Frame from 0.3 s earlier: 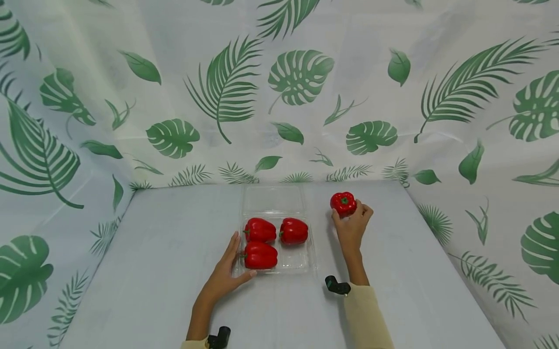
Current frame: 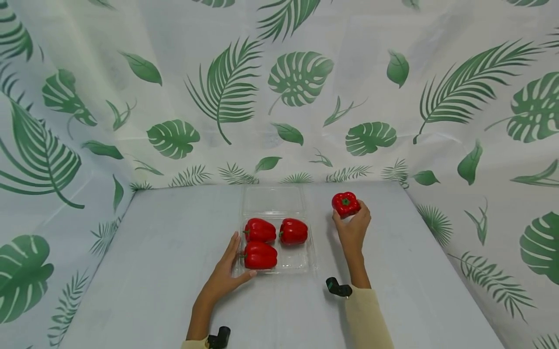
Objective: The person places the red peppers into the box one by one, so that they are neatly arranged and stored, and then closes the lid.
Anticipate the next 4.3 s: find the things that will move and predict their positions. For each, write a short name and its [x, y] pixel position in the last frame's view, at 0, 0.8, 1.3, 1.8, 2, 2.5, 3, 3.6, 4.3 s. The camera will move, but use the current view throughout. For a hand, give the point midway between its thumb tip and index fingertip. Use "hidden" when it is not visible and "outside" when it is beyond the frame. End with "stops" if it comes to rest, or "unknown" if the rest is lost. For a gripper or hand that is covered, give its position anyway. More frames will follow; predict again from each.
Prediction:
red bell pepper: [345, 204] [340, 209] [330, 214] [317, 223] [313, 230] [304, 241] [299, 249] [296, 253] [295, 253]
right hand: [354, 206] [350, 207] [342, 212] [329, 220] [323, 227] [313, 240] [303, 248] [300, 251] [300, 250]

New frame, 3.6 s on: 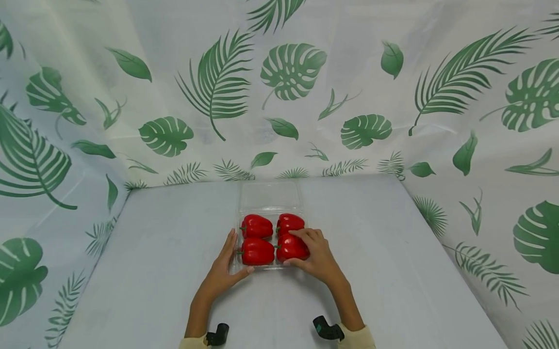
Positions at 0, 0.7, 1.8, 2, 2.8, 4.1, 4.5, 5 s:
right hand: [297, 246] [296, 246] [296, 247] [297, 246] [301, 240] [322, 201] [313, 198] [314, 195]

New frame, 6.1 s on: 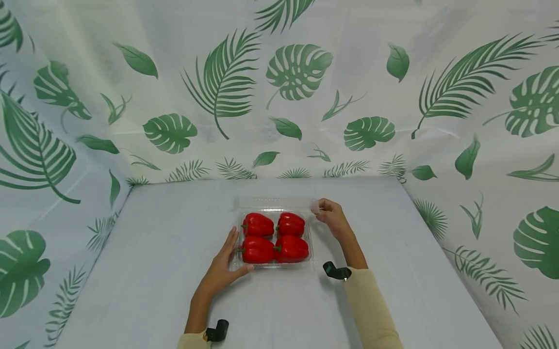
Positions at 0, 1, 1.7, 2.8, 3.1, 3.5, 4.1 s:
clear plastic hinged box lid: [275, 206] [276, 232] stops
left hand: [255, 246] [252, 248] [253, 247] [252, 248] [252, 248] [243, 251] [247, 255]
right hand: [322, 209] [321, 220] [327, 243] [323, 263] [324, 260] [326, 242] [324, 241]

